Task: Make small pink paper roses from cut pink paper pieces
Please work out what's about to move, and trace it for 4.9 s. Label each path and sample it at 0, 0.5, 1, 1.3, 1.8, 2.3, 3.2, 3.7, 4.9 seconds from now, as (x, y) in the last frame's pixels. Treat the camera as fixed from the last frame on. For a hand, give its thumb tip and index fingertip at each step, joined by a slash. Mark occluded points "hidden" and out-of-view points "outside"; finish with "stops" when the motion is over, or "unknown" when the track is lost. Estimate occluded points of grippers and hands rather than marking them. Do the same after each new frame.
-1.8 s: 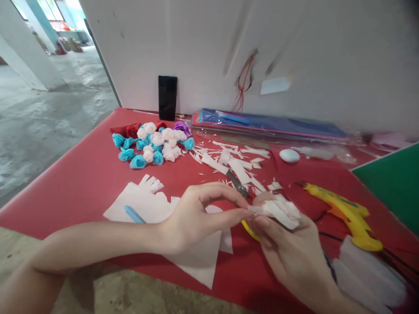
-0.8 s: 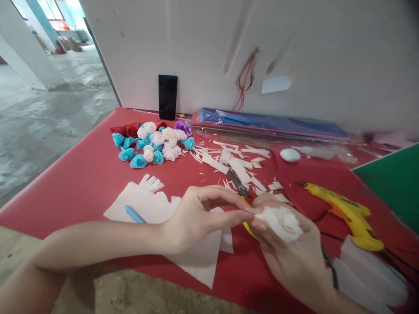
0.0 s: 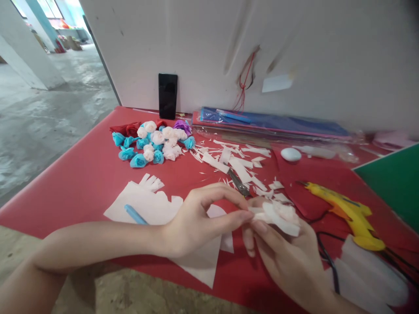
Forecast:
pale pink paper rose: (278, 217) (277, 207) (269, 207) (259, 211) (257, 215) (254, 213) (246, 197) (247, 199) (242, 207)
left hand: (251, 212)/(248, 217) (251, 222)/(255, 221) (246, 207)/(251, 205) (254, 218)/(254, 215) (254, 228)/(253, 221) (252, 228)/(252, 220) (248, 209)/(244, 223) (251, 212)/(244, 221) (245, 222)/(244, 224)
right hand: (246, 213)/(250, 227) (247, 212)/(256, 236) (253, 222)/(258, 226) (247, 228)/(250, 232) (246, 227)/(251, 216) (247, 224)/(244, 214) (242, 225)/(239, 219) (241, 219)/(235, 234) (241, 218)/(233, 236)

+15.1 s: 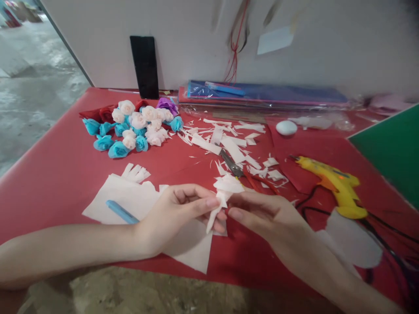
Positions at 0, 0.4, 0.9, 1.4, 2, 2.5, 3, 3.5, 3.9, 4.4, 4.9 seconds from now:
right hand: (223, 208)/(214, 205) (228, 200)/(228, 205) (219, 215)/(219, 214) (220, 215)/(225, 219) (253, 193)/(257, 205) (243, 190)/(245, 201) (280, 173)/(269, 174) (226, 202)/(226, 202) (227, 204)/(219, 206) (221, 210)/(225, 213) (220, 210)/(223, 208)

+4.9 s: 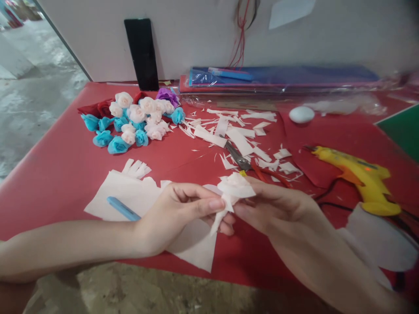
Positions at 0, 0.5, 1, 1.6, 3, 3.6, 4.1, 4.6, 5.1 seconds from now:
pale pink paper rose: (233, 191) (234, 192) (231, 188) (229, 184) (239, 200) (230, 195) (231, 194) (239, 205) (237, 207)
left hand: (224, 201)/(229, 213) (224, 200)/(230, 212) (225, 196)/(226, 209) (224, 192)/(221, 205) (233, 208)/(232, 216) (227, 205)/(224, 209) (226, 206)/(226, 208) (228, 215)/(239, 215) (227, 219)/(244, 219)
right hand: (224, 209)/(228, 206) (230, 204)/(237, 206) (257, 168)/(267, 179) (304, 125)/(305, 123) (242, 197)/(235, 167) (251, 198)/(266, 206) (243, 210)/(241, 215) (241, 214)/(243, 222) (238, 214)/(238, 218)

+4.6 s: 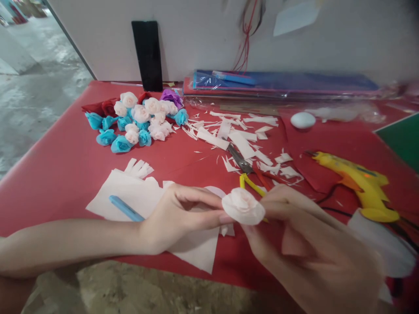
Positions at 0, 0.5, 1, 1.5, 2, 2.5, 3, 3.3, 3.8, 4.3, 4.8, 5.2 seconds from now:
pale pink paper rose: (243, 207) (242, 209) (238, 202) (233, 193) (230, 189) (231, 193) (230, 188) (228, 185) (226, 183) (226, 182) (228, 189) (233, 195)
left hand: (232, 216)/(243, 217) (230, 221)/(249, 221) (233, 216)/(242, 221) (227, 206)/(233, 212) (227, 203)/(234, 205) (227, 207)/(232, 217) (227, 201)/(230, 207) (224, 199)/(225, 207) (229, 196)/(226, 203) (226, 195)/(228, 210) (228, 200)/(229, 211) (229, 201)/(235, 214)
right hand: (245, 215)/(247, 223) (242, 216)/(243, 219) (234, 210)/(244, 217) (228, 206)/(234, 213) (245, 203)/(249, 203) (232, 202)/(239, 205) (237, 194)/(236, 200) (261, 189)/(252, 198) (244, 206)/(246, 204) (225, 204)/(231, 232) (220, 208)/(228, 231) (216, 215)/(217, 228)

